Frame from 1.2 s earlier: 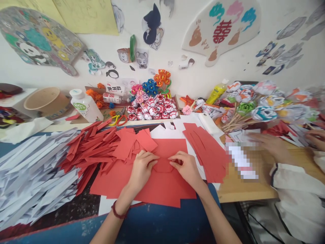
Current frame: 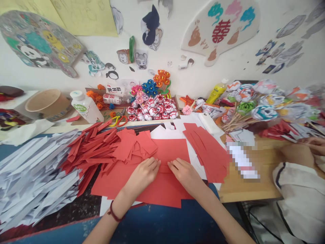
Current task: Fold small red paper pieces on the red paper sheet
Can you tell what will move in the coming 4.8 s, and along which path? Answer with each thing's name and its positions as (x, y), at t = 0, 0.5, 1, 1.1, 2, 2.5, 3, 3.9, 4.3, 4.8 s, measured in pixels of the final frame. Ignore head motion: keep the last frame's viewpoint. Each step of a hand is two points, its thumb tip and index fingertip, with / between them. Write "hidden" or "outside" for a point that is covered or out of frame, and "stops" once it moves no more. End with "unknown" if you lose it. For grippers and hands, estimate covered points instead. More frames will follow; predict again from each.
left hand: (155, 167)/(162, 163) (155, 170)/(165, 161) (155, 172)/(164, 162) (155, 171)/(163, 162) (163, 165)/(163, 167) (164, 167)/(164, 170) (164, 165)/(164, 169) (154, 171)/(160, 166) (156, 169)/(161, 167) (158, 163)/(157, 165)
right hand: (174, 166)/(169, 166) (179, 169)/(168, 162) (177, 171)/(168, 163) (180, 171)/(168, 162) (170, 170)/(171, 164) (167, 168)/(169, 171) (169, 162)/(170, 169) (179, 167)/(174, 163) (176, 168)/(172, 168) (176, 163)/(176, 166)

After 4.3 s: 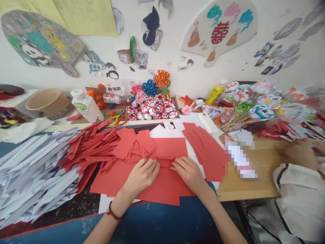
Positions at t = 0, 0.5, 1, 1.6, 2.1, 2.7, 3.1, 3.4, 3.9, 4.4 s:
left hand: (155, 168)/(160, 166) (157, 161)/(156, 163) (157, 161)/(156, 164) (161, 168)/(169, 162) (146, 169)/(157, 162) (161, 159)/(160, 159) (161, 162)/(159, 161) (159, 164)/(159, 166) (158, 168)/(161, 167) (155, 167)/(158, 171)
right hand: (175, 167)/(171, 166) (174, 161)/(174, 164) (174, 161)/(175, 163) (174, 161)/(177, 162) (175, 161)/(178, 164) (174, 163)/(175, 161) (173, 162)/(173, 160) (175, 161)/(171, 161) (176, 166)/(171, 163) (168, 162)/(167, 170)

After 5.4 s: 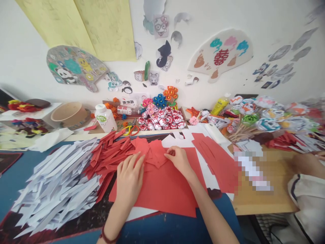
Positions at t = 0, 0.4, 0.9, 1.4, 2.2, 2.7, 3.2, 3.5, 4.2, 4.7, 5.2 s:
small red paper rectangle: (158, 152) (180, 171) (185, 175) (183, 173) stops
left hand: (141, 166)/(145, 156) (171, 181)/(176, 176) (177, 178)/(177, 171) (172, 176)/(176, 174) (170, 176)/(174, 171) (173, 187)/(180, 177) stops
right hand: (167, 154)/(168, 154) (190, 167)/(189, 167) (193, 176)/(188, 176) (200, 173)/(198, 171) (191, 174)/(187, 175) (192, 178)/(187, 171) (190, 186)/(182, 176) stops

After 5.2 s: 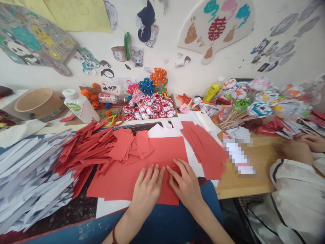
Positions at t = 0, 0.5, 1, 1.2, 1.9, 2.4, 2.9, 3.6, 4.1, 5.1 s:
small red paper rectangle: (166, 165) (165, 166) (164, 166) (164, 165) (167, 162) (170, 158) (169, 157) (164, 162) stops
left hand: (155, 179)/(163, 169) (149, 181)/(158, 168) (145, 182)/(154, 169) (142, 182)/(149, 172) (161, 167)/(166, 164) (163, 157)/(163, 155) (164, 151)/(161, 156) (159, 151)/(157, 156) (158, 153)/(161, 152) (157, 155)/(162, 149)
right hand: (173, 175)/(167, 167) (178, 174)/(173, 166) (180, 174)/(175, 167) (179, 174)/(175, 167) (173, 161)/(170, 161) (172, 155)/(172, 159) (173, 152)/(173, 153) (168, 151)/(171, 158) (170, 150)/(166, 148) (169, 151)/(166, 147)

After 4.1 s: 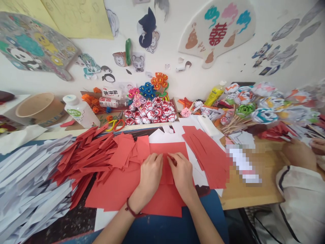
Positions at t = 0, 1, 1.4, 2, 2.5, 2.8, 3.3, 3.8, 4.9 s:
left hand: (159, 159)/(162, 158) (159, 161)/(164, 155) (158, 161)/(164, 155) (157, 162)/(164, 156) (157, 163)/(164, 156) (157, 163)/(163, 156) (159, 165)/(165, 155) (155, 168)/(164, 155) (155, 168)/(164, 156)
right hand: (172, 157)/(168, 155) (171, 158)/(168, 153) (170, 159)/(165, 157) (169, 160)/(164, 159) (170, 160)/(166, 155) (171, 160)/(164, 155) (171, 161)/(166, 158) (174, 164)/(169, 158) (172, 163)/(166, 156)

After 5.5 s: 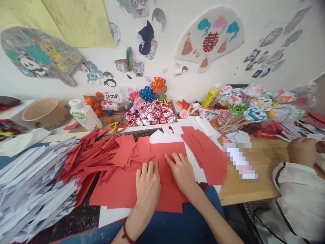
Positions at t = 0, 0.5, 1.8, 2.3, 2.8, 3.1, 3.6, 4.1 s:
left hand: (152, 173)/(157, 162) (158, 170)/(160, 172) (159, 161)/(160, 163) (159, 162)/(162, 160) (158, 164)/(164, 157) stops
right hand: (173, 162)/(165, 156) (169, 162)/(166, 156) (170, 158)/(170, 162) (171, 160)/(166, 159) stops

